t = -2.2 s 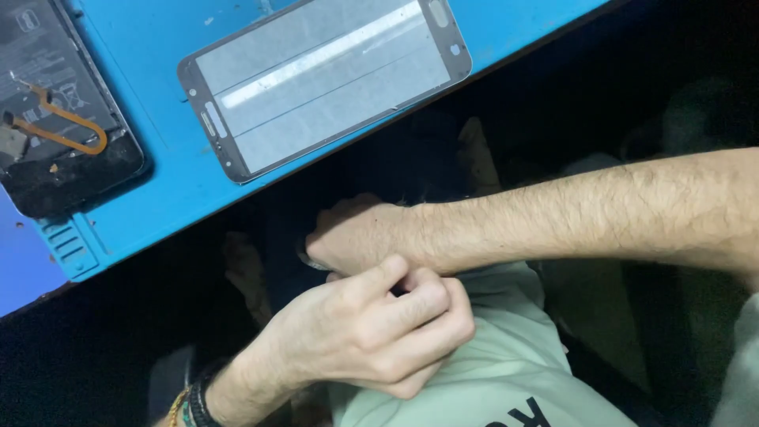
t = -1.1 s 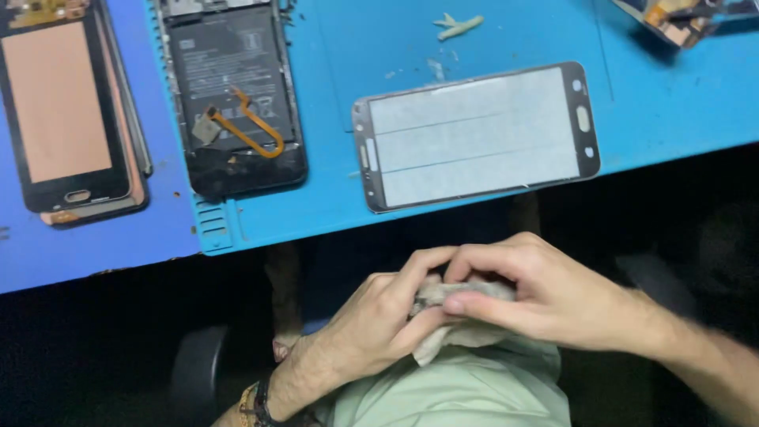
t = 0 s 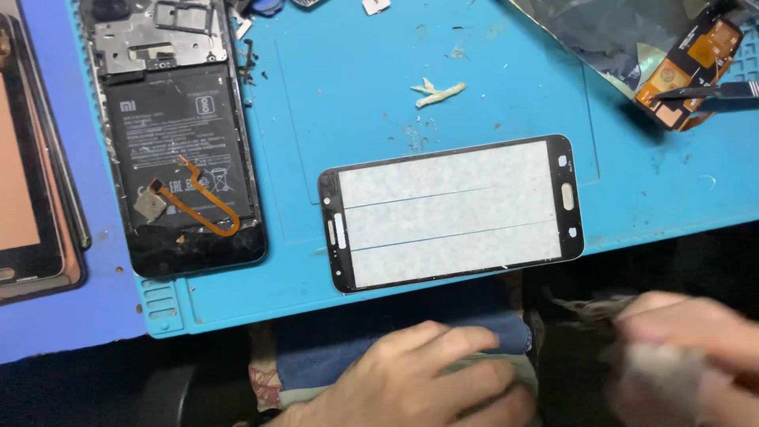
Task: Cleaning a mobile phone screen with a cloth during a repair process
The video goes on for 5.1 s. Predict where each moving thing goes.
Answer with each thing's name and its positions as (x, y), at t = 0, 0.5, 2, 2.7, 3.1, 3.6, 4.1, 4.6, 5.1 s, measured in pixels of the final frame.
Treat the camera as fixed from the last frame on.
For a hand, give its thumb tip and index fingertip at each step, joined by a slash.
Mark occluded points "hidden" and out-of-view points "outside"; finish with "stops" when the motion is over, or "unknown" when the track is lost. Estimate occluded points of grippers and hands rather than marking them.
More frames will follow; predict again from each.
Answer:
small grey cleaning cloth: (658, 377) (590, 251) (742, 212) (591, 248) (605, 241) (580, 188) (573, 152) (568, 246) (568, 191)
black-framed phone screen glass with white film: (451, 213) (457, 215) (468, 215) (467, 222) (467, 227) (468, 230) (468, 232) (465, 231) (462, 234)
left hand: (512, 376)/(490, 392) (518, 294)/(533, 256) (535, 295)/(556, 257) (527, 303)/(518, 296) (518, 312)/(513, 301) (514, 310)/(512, 298) (516, 308)/(511, 302) (514, 311)/(513, 299) (513, 320)/(513, 306)
right hand: (641, 345)/(629, 349) (640, 288)/(592, 253) (744, 264)/(742, 209) (655, 281)/(582, 212) (630, 259)/(589, 225) (630, 225)/(578, 181) (601, 214)/(568, 173) (605, 261)/(564, 213) (636, 233)/(566, 184)

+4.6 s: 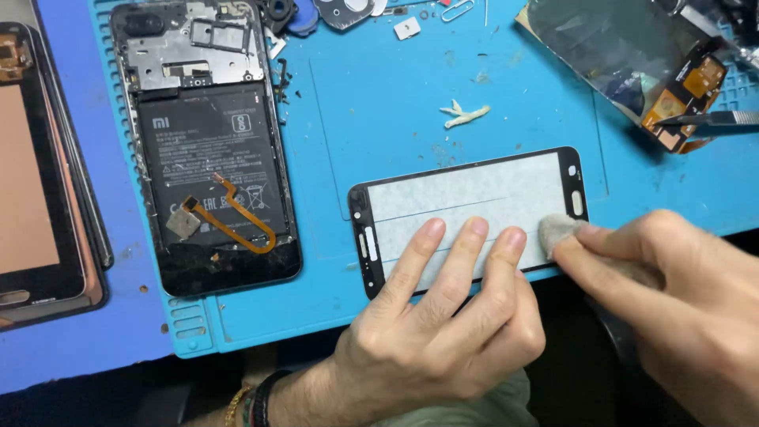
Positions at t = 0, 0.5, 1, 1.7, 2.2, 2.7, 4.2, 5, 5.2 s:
small grey cleaning cloth: (562, 234) (559, 185) (597, 192) (617, 207) (626, 216) (608, 224) (592, 245) (565, 190) (618, 180)
black-framed phone screen glass with white film: (471, 223) (470, 227) (476, 229) (473, 228) (478, 226) (476, 229) (476, 238) stops
left hand: (522, 290)/(520, 280) (522, 298)/(519, 287) (527, 294)/(524, 285) (522, 292)/(522, 286) (528, 291)/(522, 283) (529, 297)/(527, 287) (529, 302)/(544, 275) (517, 312)/(538, 282) (517, 309)/(534, 282)
right hand: (595, 245)/(558, 205) (620, 220)/(557, 178) (630, 222)/(574, 186) (629, 219)/(572, 193) (619, 222)/(578, 191) (632, 235)/(568, 187) (638, 254)/(548, 216) (631, 198)/(532, 176) (625, 197)/(554, 185)

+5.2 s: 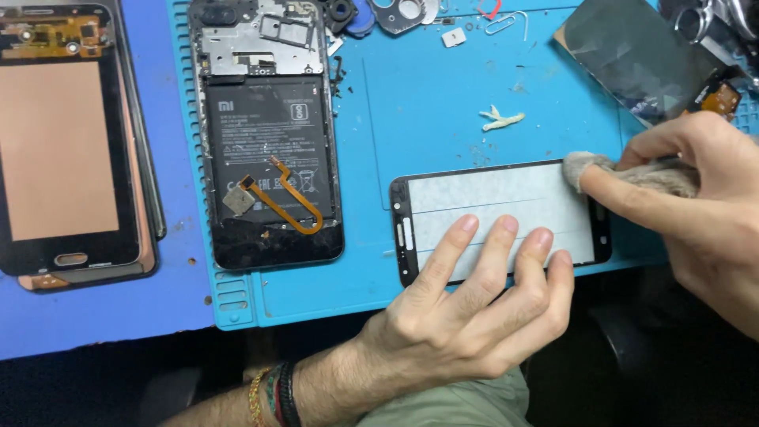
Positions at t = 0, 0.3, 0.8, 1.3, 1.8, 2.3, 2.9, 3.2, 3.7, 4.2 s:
small grey cleaning cloth: (629, 174) (619, 174) (588, 170) (564, 170) (606, 166) (578, 162) (583, 163) (594, 160) (587, 166) (581, 168)
right hand: (634, 191)/(570, 178) (597, 184)/(567, 175) (585, 192)/(544, 174) (602, 183)/(532, 167) (593, 185)/(540, 167) (565, 190)/(542, 161) (560, 185)/(569, 159) (622, 174)/(553, 161) (573, 182)/(537, 162) (579, 179)/(518, 168)

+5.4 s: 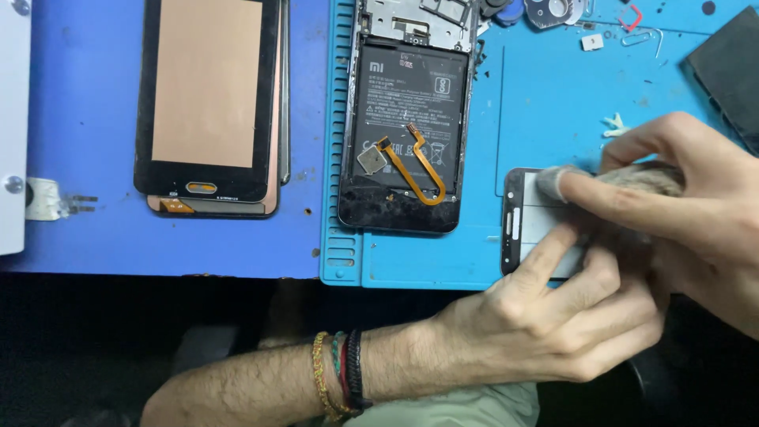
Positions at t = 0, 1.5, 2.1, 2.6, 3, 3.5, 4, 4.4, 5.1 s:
small grey cleaning cloth: (617, 179) (573, 176) (576, 182) (580, 178) (602, 195) (607, 189) (593, 199) (570, 186) (552, 168)
black-framed phone screen glass with white film: (599, 227) (594, 220) (600, 225) (600, 224) (605, 224) (602, 223) (601, 222) (597, 223) (601, 209)
left hand: (637, 293)/(641, 289) (612, 296)/(644, 276) (616, 299)/(649, 274) (616, 299)/(648, 273) (617, 299)/(647, 269) (612, 301)/(642, 277) (609, 298)/(644, 278) (603, 301)/(638, 278) (603, 291)/(642, 273)
right hand: (619, 206)/(547, 181) (593, 211)/(535, 174) (587, 239)/(530, 181) (599, 221)/(536, 176) (575, 214)/(566, 194) (582, 217)/(553, 174) (567, 228)/(536, 179) (589, 218)/(531, 170) (575, 226)/(520, 168)

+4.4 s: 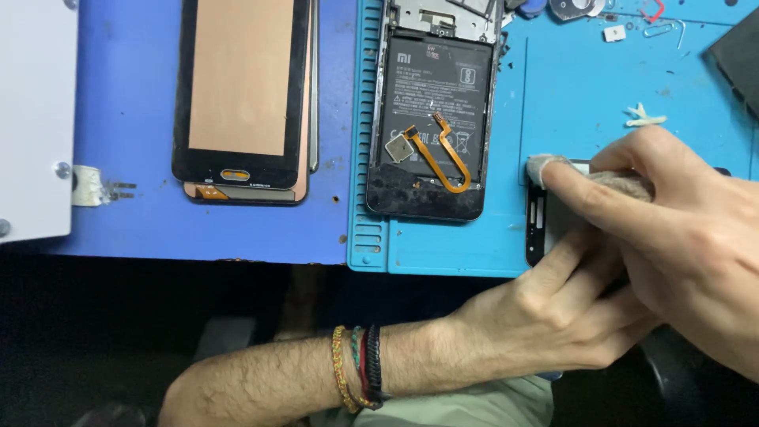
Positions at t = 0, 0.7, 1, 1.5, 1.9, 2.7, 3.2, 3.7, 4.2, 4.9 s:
small grey cleaning cloth: (599, 180) (580, 163) (568, 153) (574, 159) (603, 185) (613, 171) (611, 168) (595, 178) (586, 160) (566, 149)
black-framed phone screen glass with white film: (626, 217) (617, 203) (609, 201) (611, 203) (624, 206) (616, 208) (616, 206) (620, 204) (612, 204) (607, 201)
left hand: (635, 295)/(670, 272) (635, 285)/(675, 267) (626, 284)/(664, 268) (627, 277)/(665, 269) (625, 280)/(663, 271) (626, 282)/(662, 266) (625, 281)/(660, 262) (620, 283)/(658, 267) (615, 279)/(657, 269) (618, 281)/(649, 268)
right hand: (618, 213)/(558, 165) (604, 221)/(548, 163) (594, 220)/(546, 169) (609, 220)/(543, 162) (605, 217)/(546, 168) (611, 197)/(550, 155) (616, 189)/(553, 156) (609, 205)/(541, 163) (605, 197)/(538, 154) (592, 207)/(538, 149)

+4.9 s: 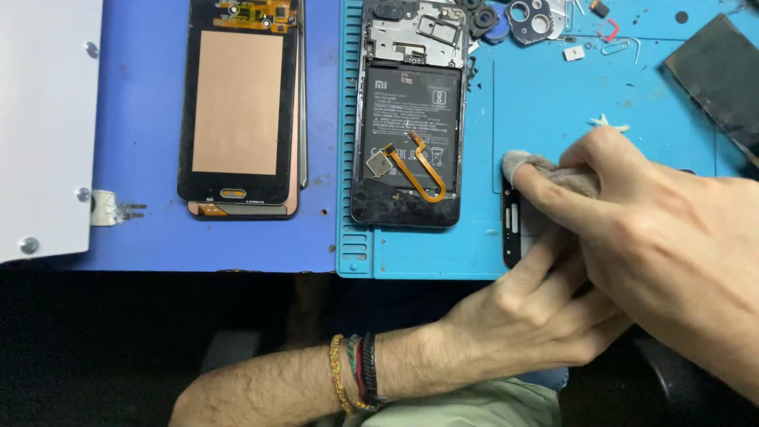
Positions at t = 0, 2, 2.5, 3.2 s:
small grey cleaning cloth: (553, 173) (469, 276) hidden hidden
black-framed phone screen glass with white film: (599, 219) (581, 183) stops
right hand: (583, 226)/(527, 175) (478, 275)/(461, 267) unknown

